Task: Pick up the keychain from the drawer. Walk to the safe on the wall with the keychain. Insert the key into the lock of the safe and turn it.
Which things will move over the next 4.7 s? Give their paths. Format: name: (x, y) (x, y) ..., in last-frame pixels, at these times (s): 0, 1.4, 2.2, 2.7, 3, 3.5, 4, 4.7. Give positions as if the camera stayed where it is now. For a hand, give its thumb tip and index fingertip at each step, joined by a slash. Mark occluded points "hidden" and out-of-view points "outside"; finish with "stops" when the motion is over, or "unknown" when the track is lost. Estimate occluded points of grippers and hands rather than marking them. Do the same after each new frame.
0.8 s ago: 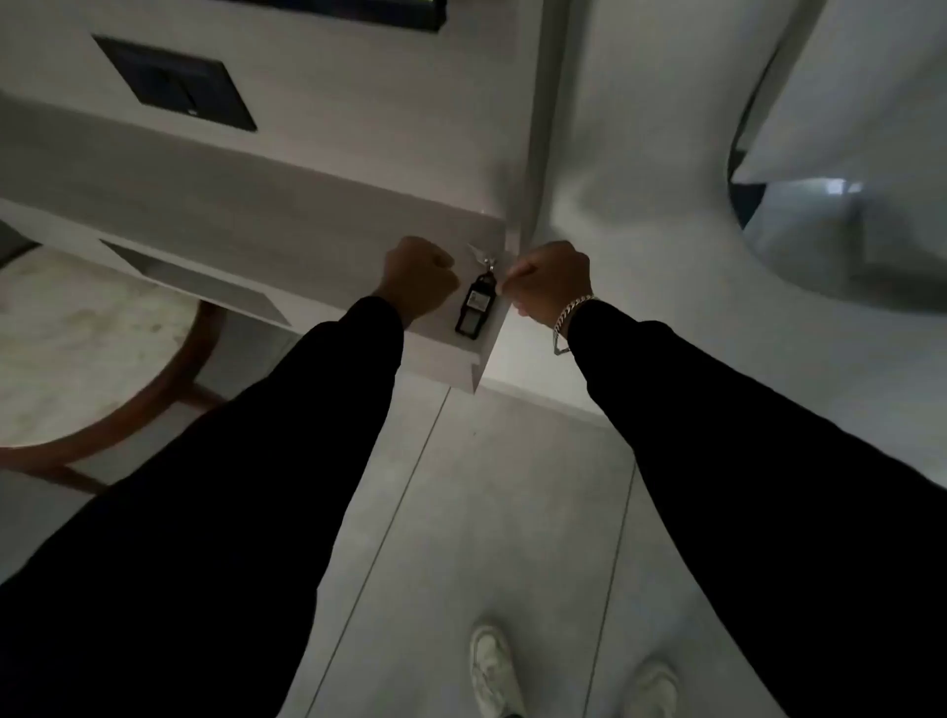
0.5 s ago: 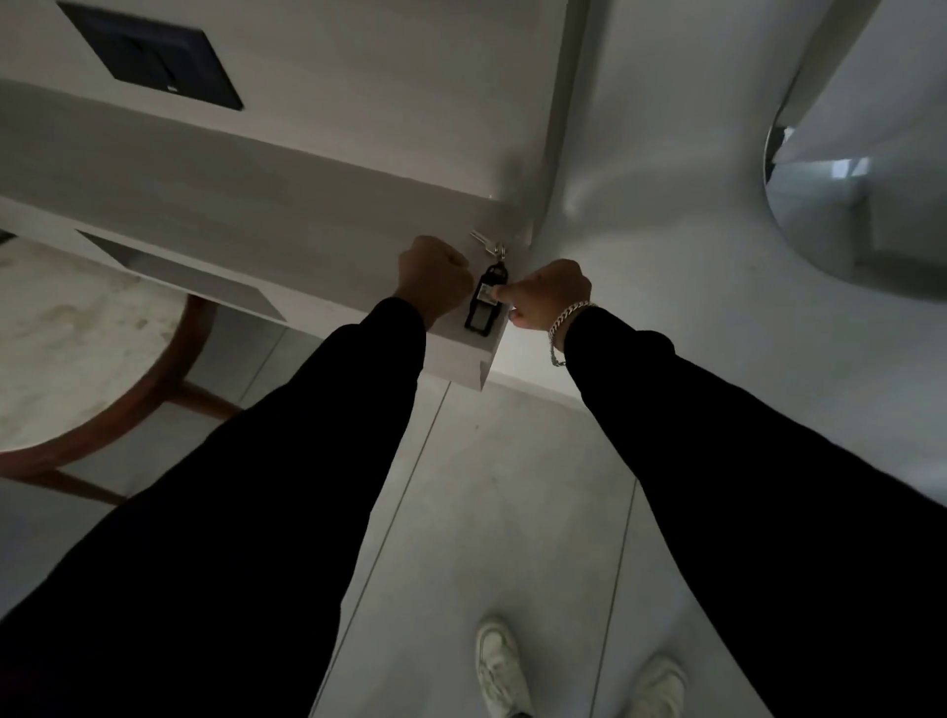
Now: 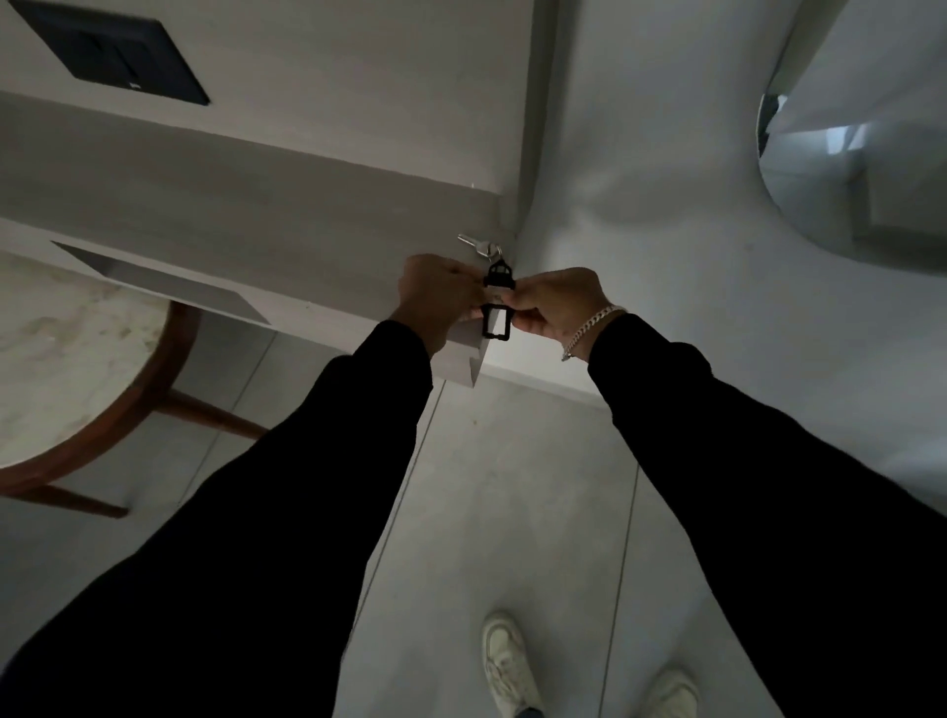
black key tag with keys: (499, 296) outside hidden hidden hidden hidden hidden hidden
left hand: (491, 301)/(487, 285) outside unknown
right hand: (503, 300)/(507, 296) outside unknown

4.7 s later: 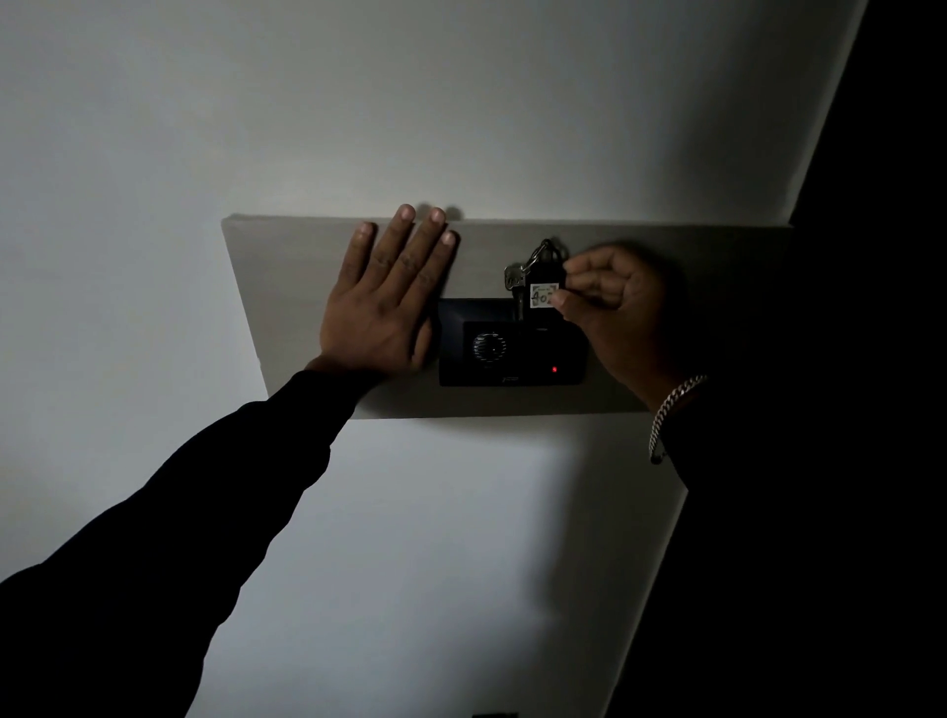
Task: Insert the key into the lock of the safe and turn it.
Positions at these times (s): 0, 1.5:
black key tag with keys: (543, 296) (539, 316)
right hand: (556, 294)/(569, 267) (547, 266)/(545, 257)

